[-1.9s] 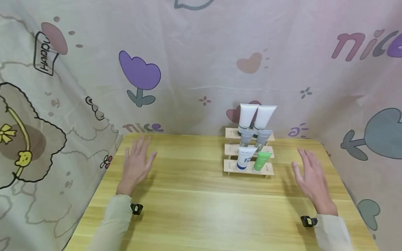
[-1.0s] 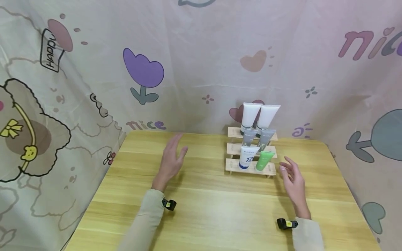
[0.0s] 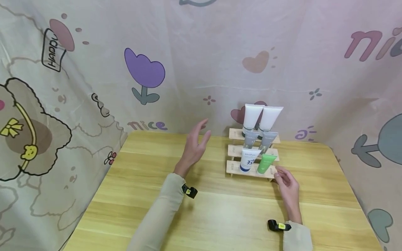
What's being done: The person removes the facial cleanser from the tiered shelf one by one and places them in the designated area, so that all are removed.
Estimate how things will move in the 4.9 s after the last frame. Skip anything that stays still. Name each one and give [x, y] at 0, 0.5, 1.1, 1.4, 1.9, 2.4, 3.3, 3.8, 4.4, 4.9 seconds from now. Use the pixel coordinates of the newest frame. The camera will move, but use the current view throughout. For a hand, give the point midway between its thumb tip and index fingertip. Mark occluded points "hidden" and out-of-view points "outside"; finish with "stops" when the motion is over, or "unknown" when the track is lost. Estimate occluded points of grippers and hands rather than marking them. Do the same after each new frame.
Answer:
white tube with green cap: [252, 119] [252, 119] [252, 119] [252, 118] [252, 118] [250, 118] [236, 121] [226, 124] [215, 132] [210, 139]
left hand: [205, 126] [222, 117] [239, 112] [244, 112] [248, 114] [247, 117] [232, 118] [221, 121] [210, 128] [204, 136]

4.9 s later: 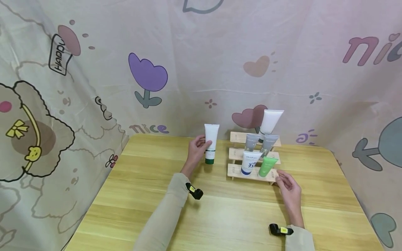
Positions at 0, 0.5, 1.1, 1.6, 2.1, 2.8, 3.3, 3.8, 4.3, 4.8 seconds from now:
white tube with green cap: [211, 142] [211, 150] [213, 157] [214, 159] [213, 160] [213, 161] [214, 154] stops
left hand: [205, 139] [206, 147] [209, 153] [209, 154] [207, 154] [207, 155] [208, 152] [221, 138] [241, 127] [256, 119]

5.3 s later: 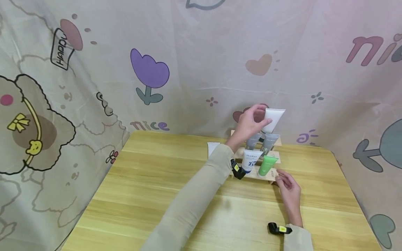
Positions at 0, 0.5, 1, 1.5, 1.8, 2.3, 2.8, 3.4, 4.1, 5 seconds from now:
white tube with green cap: [271, 122] [271, 122] [271, 122] [267, 119] [262, 118] [252, 112] [240, 117] [232, 123] [216, 133] [202, 147]
left hand: [267, 114] [269, 115] [267, 116] [264, 112] [260, 109] [247, 102] [237, 106] [227, 112] [210, 123] [193, 137]

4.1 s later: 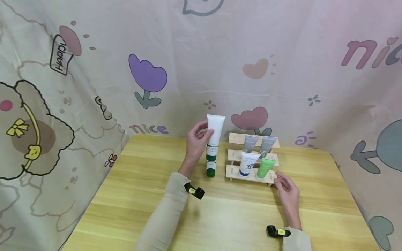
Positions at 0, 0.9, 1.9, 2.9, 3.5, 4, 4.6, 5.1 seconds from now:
white tube with green cap: [214, 137] [206, 148] [204, 152] [203, 156] [204, 157] [199, 157] stops
left hand: [208, 126] [192, 140] [189, 146] [189, 149] [187, 150] [188, 148] [199, 147] [216, 145]

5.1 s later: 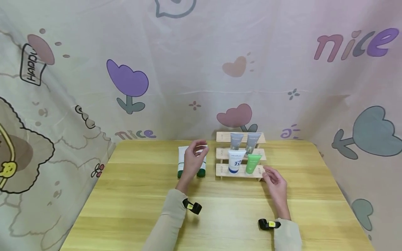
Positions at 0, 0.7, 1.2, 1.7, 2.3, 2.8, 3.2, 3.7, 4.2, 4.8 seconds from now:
gray tube with white cap: [236, 142] [236, 142] [236, 142] [236, 142] [229, 143] [219, 145] [209, 148] [198, 149] [183, 150] [169, 152]
left hand: [203, 145] [220, 143] [227, 142] [232, 143] [225, 142] [214, 143] [204, 146] [193, 147] [178, 147] [163, 150]

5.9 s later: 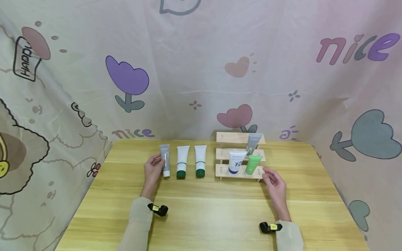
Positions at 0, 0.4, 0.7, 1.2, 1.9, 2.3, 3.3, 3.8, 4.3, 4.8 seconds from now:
left hand: [158, 159] [160, 159] [161, 158] [157, 159] [157, 159] [165, 158] [205, 151] [227, 144] [240, 139] [246, 138]

